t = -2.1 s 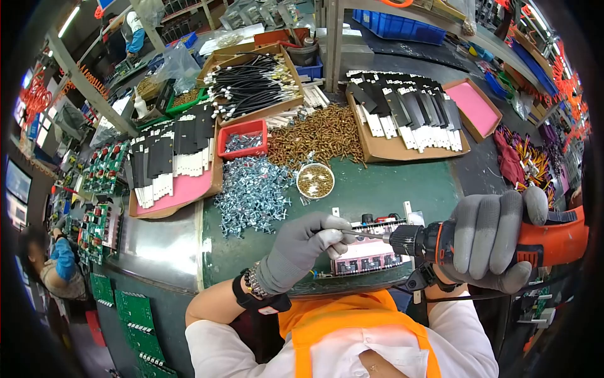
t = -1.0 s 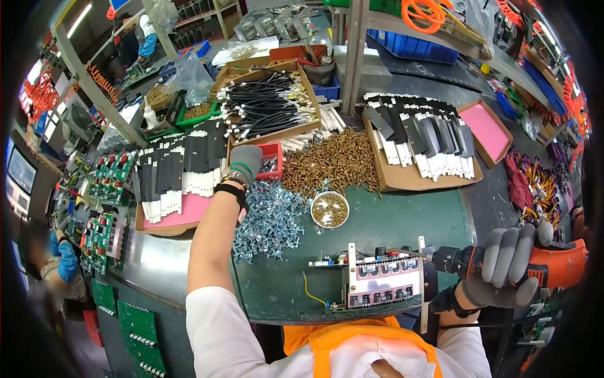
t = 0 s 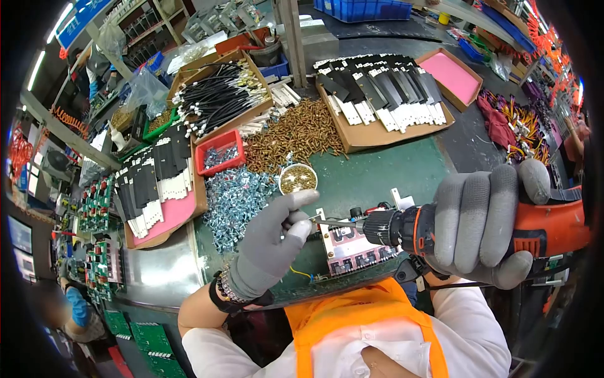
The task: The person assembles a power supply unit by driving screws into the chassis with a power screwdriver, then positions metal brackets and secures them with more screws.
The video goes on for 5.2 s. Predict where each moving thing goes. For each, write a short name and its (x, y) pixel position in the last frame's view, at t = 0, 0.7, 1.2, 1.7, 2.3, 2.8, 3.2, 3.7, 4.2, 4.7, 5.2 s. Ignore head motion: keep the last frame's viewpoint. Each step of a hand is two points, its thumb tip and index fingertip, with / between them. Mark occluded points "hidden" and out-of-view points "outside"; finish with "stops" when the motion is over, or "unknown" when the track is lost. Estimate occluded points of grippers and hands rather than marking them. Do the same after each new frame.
orange power screwdriver: (486, 229) (503, 198) (502, 224) (481, 228) (465, 224) (462, 219) (455, 233) (440, 221) (439, 210) (438, 218) (517, 228)
black cable with white ends: hidden hidden (208, 135) (258, 257) (268, 265) (268, 266) (268, 273) stops
small brass screw: (312, 220) (362, 169) (365, 213) (366, 270) hidden hidden hidden hidden hidden hidden hidden
left hand: (302, 227)/(309, 196) (243, 94)/(247, 92) (260, 111)/(262, 101) (325, 257)/(332, 252) (325, 264)/(337, 255) (324, 269)/(341, 256) (328, 268)/(337, 256) (331, 268)/(335, 261) (331, 268)/(335, 261) (331, 267)/(334, 261) (327, 266)/(338, 258)
right hand: (514, 276)/(545, 179) (524, 200)/(526, 136) (531, 237)/(537, 152) (481, 277)/(474, 206) (441, 280)/(421, 208) (442, 271)/(421, 198) (401, 286)/(399, 219) (354, 279)/(344, 218) (357, 276)/(344, 223) (353, 275)/(341, 230) (507, 291)/(484, 167)

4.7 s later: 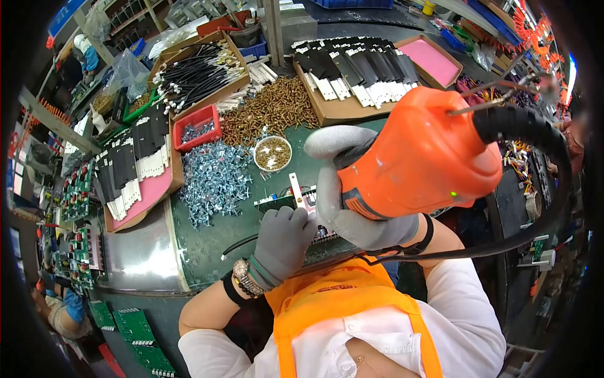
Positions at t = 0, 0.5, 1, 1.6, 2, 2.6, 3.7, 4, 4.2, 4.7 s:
orange power screwdriver: (411, 165) (497, 174) (419, 164) (419, 166) (419, 166) (415, 167) (479, 185) (464, 156) (453, 147) (418, 127)
power supply unit: (312, 208) (312, 208) (312, 208) (344, 220) (325, 186) (331, 208) (318, 215) stops
black cable with white ends: (243, 241) (246, 242) (253, 239) (264, 235) (410, 139) (352, 158) stops
left hand: (306, 234)/(309, 226) (302, 231)/(313, 222) (302, 231)/(311, 219) (299, 275)/(302, 266) (315, 264)/(264, 180) (353, 225)/(336, 179) (236, 214)/(238, 210) (249, 213)/(250, 206) (288, 233)/(291, 225) (283, 228)/(286, 218)
right hand: (322, 215)/(307, 169) (496, 225)/(447, 97) (410, 175)/(409, 148) (335, 238)/(315, 181) (364, 238)/(349, 165) (422, 168)/(412, 155) (510, 193)/(491, 120) (451, 185)/(433, 94) (423, 177)/(414, 89) (379, 179)/(369, 89)

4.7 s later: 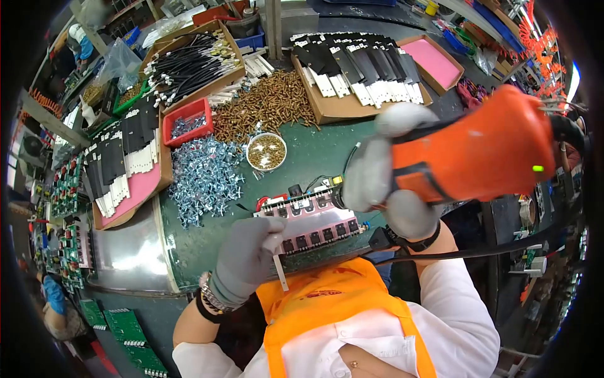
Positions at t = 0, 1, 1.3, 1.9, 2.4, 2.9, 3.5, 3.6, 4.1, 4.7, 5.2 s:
orange power screwdriver: (453, 159) (480, 177) (467, 131) (450, 107) (409, 86) (386, 115) (404, 156) (432, 197) (416, 283) (380, 276) (327, 169)
silver screw with clamp bracket: hidden (309, 207) (335, 193) hidden hidden hidden (310, 211) stops
silver screw with clamp bracket: hidden hidden hidden hidden hidden hidden hidden (227, 205) (268, 227) (279, 222) (269, 213)
left hand: (278, 236)/(281, 226) (304, 211)/(309, 203) (323, 219)/(332, 197) (326, 234)/(321, 197) (328, 233)/(319, 197) (320, 232)/(317, 206) (225, 210)/(226, 208) (221, 203)/(220, 200) (250, 237)/(263, 224) (265, 235)/(272, 221) (273, 233)/(267, 204)
right hand: (395, 205)/(387, 97) (493, 245)/(495, 100) (452, 156)/(430, 72) (387, 145)/(377, 70) (371, 175)/(352, 70) (351, 191)/(347, 110) (365, 185)/(360, 89) (414, 227)/(396, 90) (438, 359)/(505, 189) (361, 306)/(365, 98) (292, 189)/(298, 89)

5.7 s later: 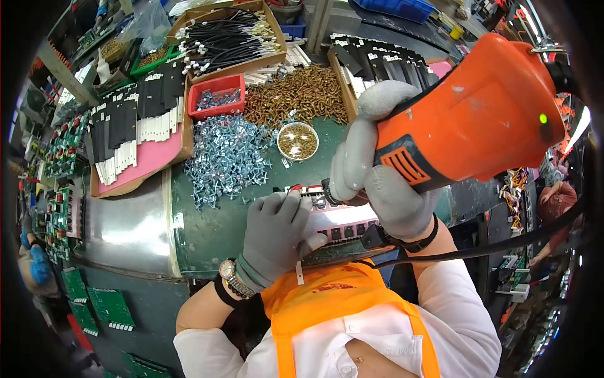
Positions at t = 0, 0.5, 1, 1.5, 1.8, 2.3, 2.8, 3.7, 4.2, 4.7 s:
orange power screwdriver: (448, 130) (410, 148) (428, 144) (466, 268) (487, 278) (491, 274) (487, 240) (466, 267) (450, 277) (441, 291)
silver screw with clamp bracket: hidden hidden hidden (289, 233) (308, 245) (316, 238) (334, 246) (326, 244) hidden hidden
left hand: (322, 239)/(306, 206) (320, 239)/(305, 203) (236, 200)/(238, 191) (281, 240)/(288, 230) (300, 254)/(309, 243) (316, 250)/(319, 239) (328, 261)/(330, 240) (342, 259)/(338, 243) (335, 258)/(335, 250) (329, 264)/(332, 254)
right hand: (379, 195)/(371, 73) (354, 190)/(346, 79) (355, 181)/(361, 88) (407, 320)/(419, 193) (488, 317)/(520, 210) (468, 306)/(499, 198) (453, 272)/(457, 165) (413, 319)/(431, 239) (391, 320)/(414, 251) (386, 319)/(405, 262)

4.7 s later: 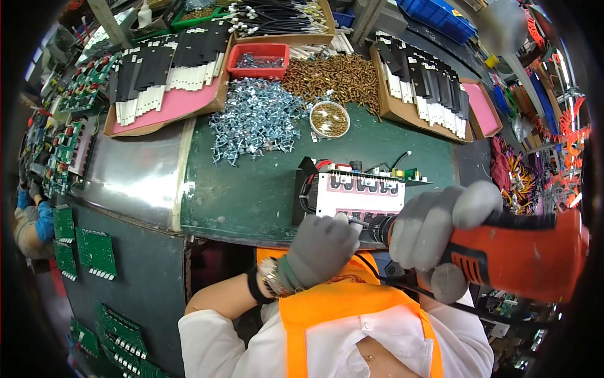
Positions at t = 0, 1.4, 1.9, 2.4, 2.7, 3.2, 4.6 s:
orange power screwdriver: (486, 248) (536, 263) (522, 224) (529, 231) (517, 238) (506, 250) (540, 265)
silver screw with clamp bracket: hidden (350, 217) (383, 212) (381, 218) (378, 220) hidden hidden
left hand: (344, 241)/(350, 231) (365, 224)/(365, 214) (375, 239)/(374, 214) (375, 244)/(380, 224) (371, 245)/(377, 227) (369, 244)/(376, 234) (383, 226)/(386, 219)
right hand: (426, 282)/(457, 213) (524, 304)/(563, 237) (494, 239)/(514, 166) (496, 270)/(521, 181) (481, 277)/(503, 206) (465, 276)/(487, 218) (526, 302)/(563, 244)

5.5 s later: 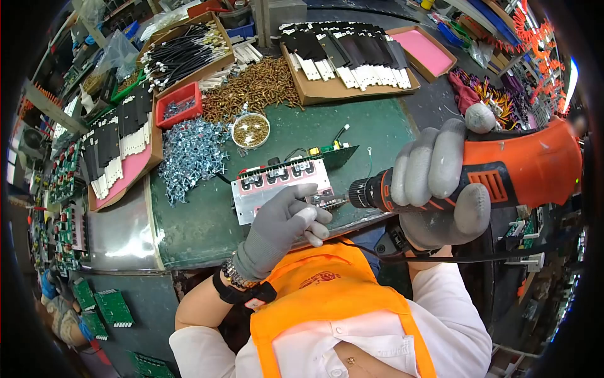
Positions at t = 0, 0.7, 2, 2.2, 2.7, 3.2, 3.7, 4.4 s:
orange power screwdriver: (472, 175) (454, 179) (473, 156) (496, 148) (529, 128) (499, 115) (466, 82) (460, 80)
silver screw with clamp bracket: (317, 202) (319, 197) (339, 167) hidden hidden hidden hidden hidden
brass standoff: hidden hidden hidden hidden (332, 107) (319, 141) (316, 120) (320, 134)
left hand: (310, 211)/(315, 192) (329, 226)/(330, 206) (283, 113)/(294, 110) (299, 109)/(300, 110) (331, 110)/(330, 105) (306, 143)/(310, 143) (311, 129)/(312, 126) (314, 137)/(317, 135)
right hand: (485, 198)/(472, 94) (398, 209)/(401, 117) (434, 201)/(421, 109) (462, 176)/(453, 102) (529, 163)/(529, 95) (538, 146)/(526, 69) (495, 90)/(484, 55) (489, 90)/(474, 51)

